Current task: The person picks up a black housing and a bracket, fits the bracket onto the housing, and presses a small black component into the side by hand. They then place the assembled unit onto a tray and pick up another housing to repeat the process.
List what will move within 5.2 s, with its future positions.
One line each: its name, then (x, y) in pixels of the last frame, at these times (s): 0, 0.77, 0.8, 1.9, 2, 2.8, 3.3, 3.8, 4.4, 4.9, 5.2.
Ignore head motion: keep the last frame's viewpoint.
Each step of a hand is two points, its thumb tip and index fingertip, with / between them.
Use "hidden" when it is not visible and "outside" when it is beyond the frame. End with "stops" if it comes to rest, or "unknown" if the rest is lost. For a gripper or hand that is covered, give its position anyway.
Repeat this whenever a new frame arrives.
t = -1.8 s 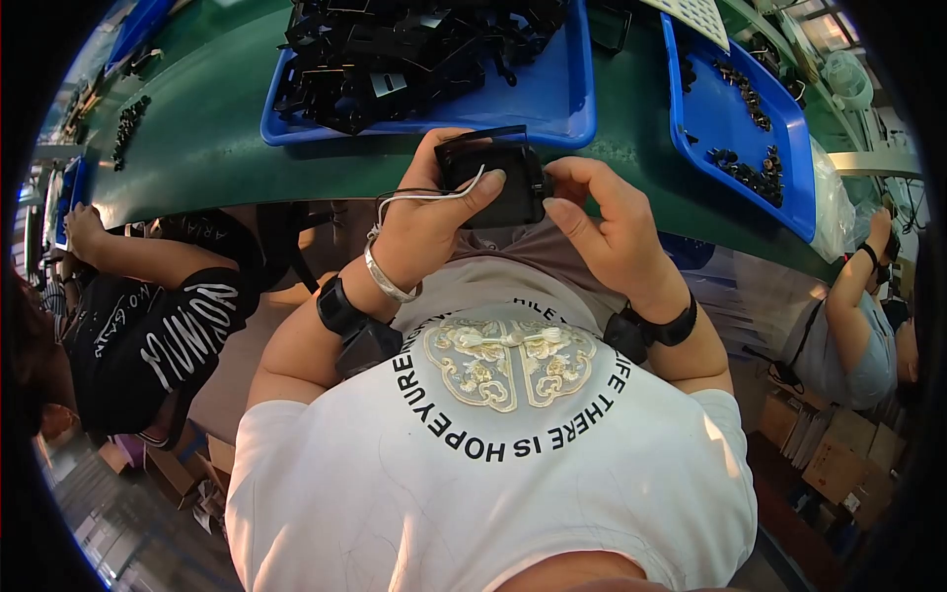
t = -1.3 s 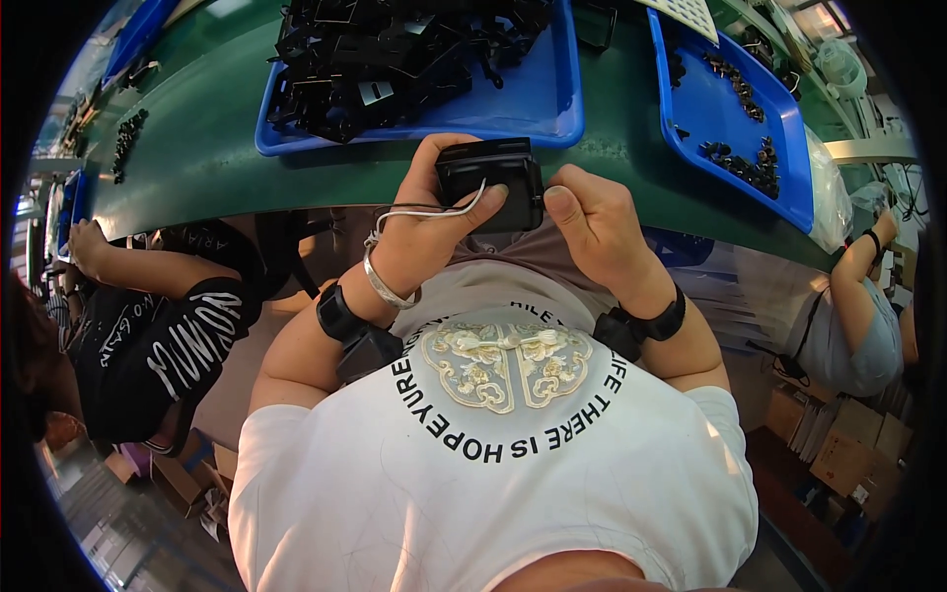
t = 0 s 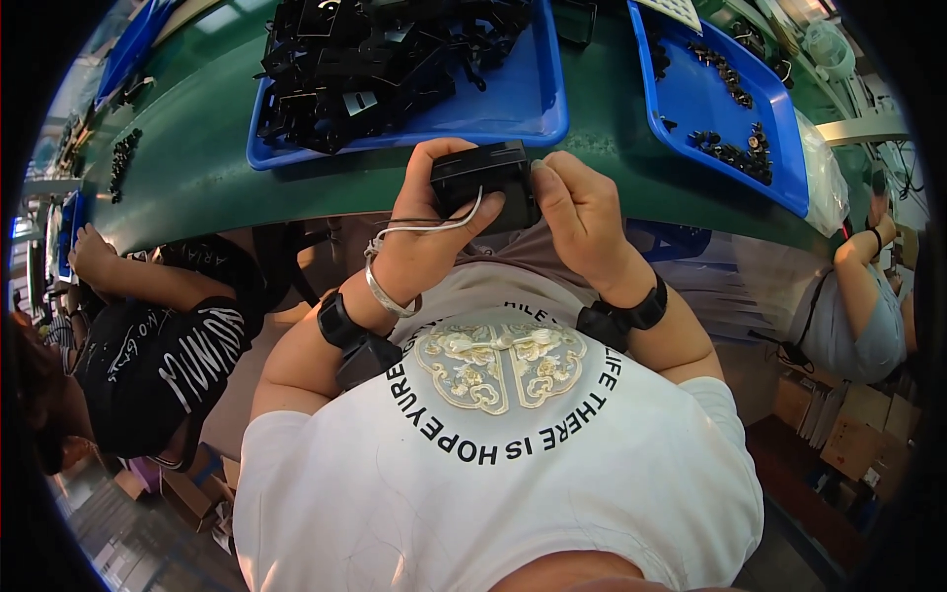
black housing with bracket and white wire: (485, 186) (460, 159) (455, 157) (455, 141) (446, 141) (487, 179) (496, 191) (521, 170) (512, 161) (520, 160) (534, 157)
left hand: (500, 199)/(472, 148) (479, 182)/(455, 140) (473, 177)/(450, 137) (456, 156)/(433, 125) (454, 155)/(432, 124) (471, 189)/(465, 143) (509, 204)/(479, 147) (469, 163)/(483, 135) (448, 147)/(480, 137) (443, 149)/(469, 133) (461, 144)/(483, 129)
right hand: (546, 168)/(544, 196) (528, 245)/(508, 181) (517, 266)/(498, 192) (507, 182)/(512, 105) (523, 194)/(519, 108) (549, 182)/(530, 127) (554, 182)/(532, 143) (578, 168)/(559, 125) (565, 163)/(547, 124) (562, 164)/(544, 121) (569, 158)/(555, 117)

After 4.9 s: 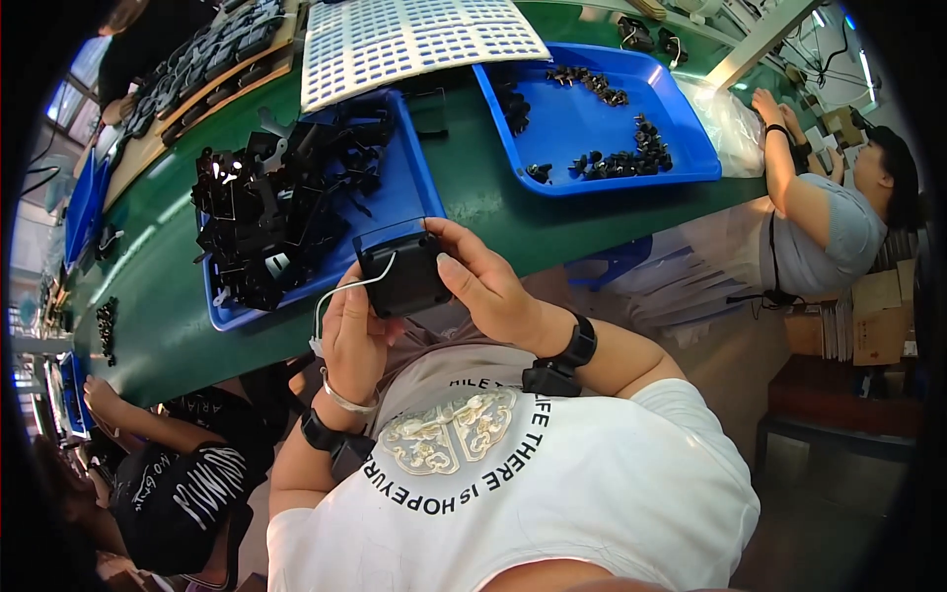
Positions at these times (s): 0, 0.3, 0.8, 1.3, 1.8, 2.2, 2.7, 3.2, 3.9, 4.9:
black housing with bracket and white wire: (404, 274) (410, 269) (576, 36) (575, 18) (579, 20) (583, 23) (583, 23) (583, 23) hidden hidden
black housing with white wire: hidden hidden outside outside outside outside (351, 16) (356, 313) (380, 328) (402, 360)
left hand: (350, 281)/(370, 256) (361, 274)/(379, 249) (388, 314)/(392, 290) (394, 331)/(396, 315) (401, 343)/(401, 333) (400, 348)/(401, 335) (404, 340)/(404, 325) (400, 329)/(348, 247) (367, 324)/(363, 281) (371, 359)/(383, 301)
right hand: (441, 260)/(420, 226) (449, 250)/(430, 216) (606, 41)/(587, 38) (591, 19)/(587, 26) outside outside (402, 53)/outside (400, 323)/(337, 285) (421, 291)/(396, 280) (387, 176)/(370, 163)

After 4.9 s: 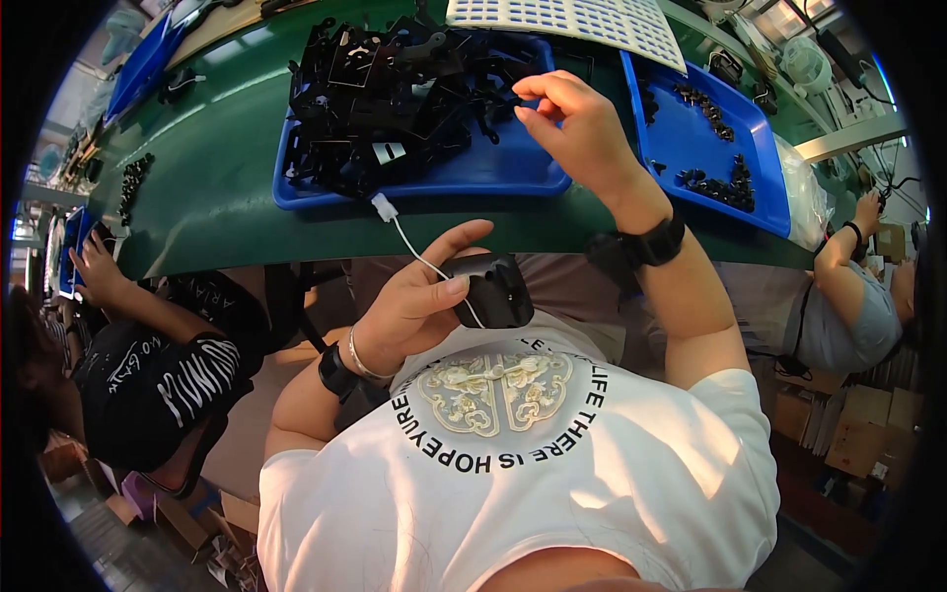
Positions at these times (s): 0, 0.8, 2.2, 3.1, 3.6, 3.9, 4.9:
black housing with white wire: (490, 290) (478, 300) (442, 240) (452, 247) (423, 225) (424, 226) (460, 260)
black U-shaped metal bracket: hidden hidden (495, 299) (496, 283) (457, 277) (452, 280) (453, 311)
left hand: (464, 277)/(483, 227) (456, 291)/(480, 260) (419, 234)/(423, 203) (441, 221)/(445, 212) (437, 234)/(404, 197) (433, 236)/(400, 191) (443, 246)/(454, 223)
right hand: (530, 113)/(520, 95) (514, 73)/(507, 62) (524, 260)/(506, 247) (506, 236)/(507, 222) (475, 231)/(488, 220) (469, 246)/(486, 234) (686, 152)/(690, 154)

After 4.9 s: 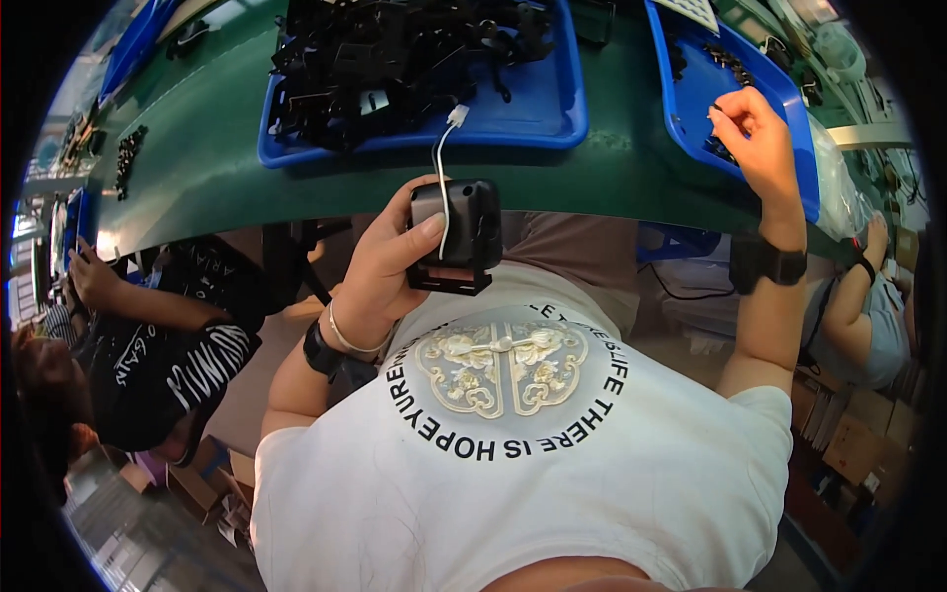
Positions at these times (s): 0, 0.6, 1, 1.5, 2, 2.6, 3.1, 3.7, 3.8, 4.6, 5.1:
black housing with white wire: (456, 223) (449, 214) (452, 211) (450, 214) (456, 212) (456, 206) (456, 201) (464, 209) (465, 207) (459, 224) (449, 196)
black U-shaped metal bracket: (447, 280) (451, 276) (458, 270) (465, 273) (468, 271) (464, 268) (466, 262) (472, 269) (471, 264) (472, 277) (473, 240)
small black thumb screw: (715, 110) (516, 213) (514, 209) (514, 211) (521, 208) (510, 200) (522, 197) (520, 201) (515, 199) (507, 219) (501, 181)
left hand: (434, 210)/(451, 182) (441, 209)/(436, 167) (455, 215)/(437, 166) (465, 233)/(437, 165) (476, 236)/(444, 162) (462, 210)/(447, 164) (465, 213)/(442, 156) (464, 212)/(451, 166) (466, 208)/(456, 164) (461, 224)/(453, 183) (455, 206)/(440, 161)
right hand: (712, 116)/(717, 118) (508, 237)/(511, 199) (506, 239)/(514, 202) (505, 230)/(522, 209) (513, 208)/(524, 213) (518, 206)/(518, 193) (519, 198)/(520, 195) (513, 207)/(524, 197) (511, 207)/(521, 201) (506, 232)/(512, 205) (536, 199)/(508, 164)

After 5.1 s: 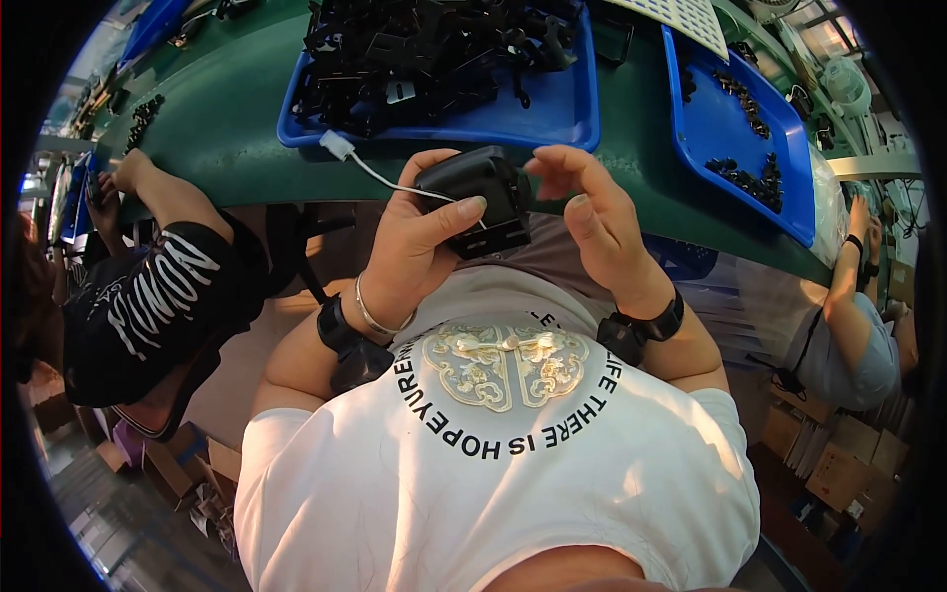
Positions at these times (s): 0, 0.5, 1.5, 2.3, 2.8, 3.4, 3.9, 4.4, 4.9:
black housing with white wire: (473, 192) (451, 174) (457, 173) (454, 167) (477, 186) (486, 194) (483, 183) (482, 182) (507, 223)
black U-shaped metal bracket: (493, 240) (484, 222) (484, 219) (486, 210) (498, 240) (504, 247) (499, 236) (501, 237) (534, 259)
small black thumb screw: (527, 184) (501, 154) (508, 156) (504, 154) hidden hidden hidden hidden hidden
left hand: (480, 203)/(466, 157) (455, 180)/(430, 144) (453, 178)/(429, 144) (461, 178)/(434, 144) (479, 191)/(460, 152) (494, 199)/(477, 163) (494, 192)/(477, 155) (493, 191)/(477, 154) (505, 245)/(511, 170)
right hand: (565, 203)/(534, 168) (538, 230)/(515, 151) (536, 214)/(519, 143) (530, 237)/(505, 162) (528, 188)/(516, 145) (533, 186)/(518, 163) (531, 181)/(518, 155) (529, 183)/(517, 153) (620, 150)/(614, 137)

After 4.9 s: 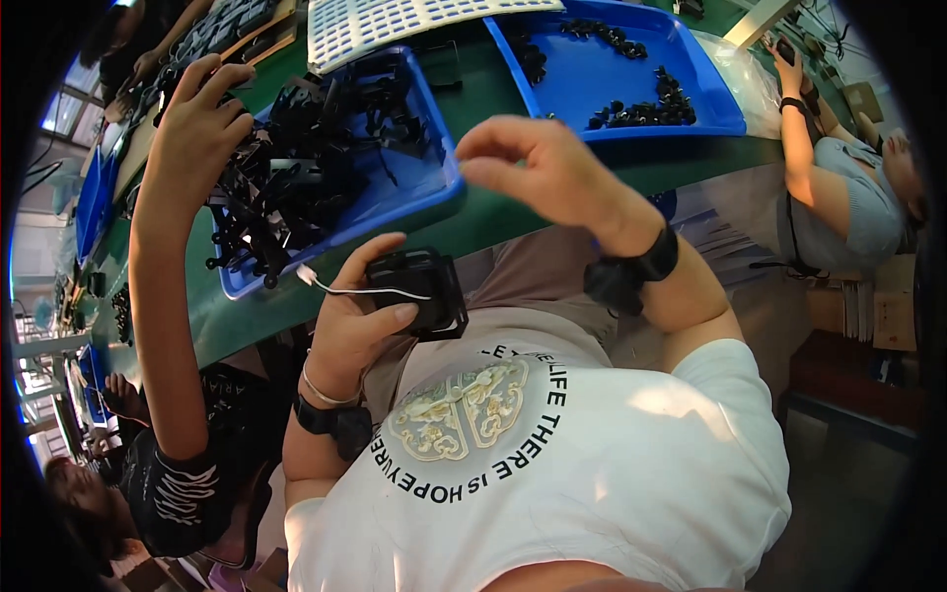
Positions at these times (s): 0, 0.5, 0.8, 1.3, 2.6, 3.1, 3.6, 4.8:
black housing with white wire: (410, 290) (385, 304) (376, 295) (377, 281) (368, 268) (363, 266) (393, 269) (350, 254)
black U-shaped metal bracket: (448, 308) (389, 289) (340, 276) (343, 243) (346, 239) (343, 242) (369, 254) (319, 252)
small black thumb screw: hidden hidden hidden (435, 259) (404, 242) (401, 237) (409, 225) (367, 218)
left hand: (413, 311)/(397, 241) (369, 317)/(378, 266) (357, 304)/(368, 260) (361, 286)/(357, 245) (375, 275)/(350, 239) (377, 277)/(343, 238) (406, 289)/(371, 248) (365, 267)/(328, 242)
right hand: (473, 173)/(466, 162) (555, 117)/(548, 106) (583, 92)/(571, 85) (447, 267)/(431, 239) (406, 250)/(421, 239) (399, 241)/(422, 239) (398, 223)/(428, 238) (407, 264)/(386, 209)

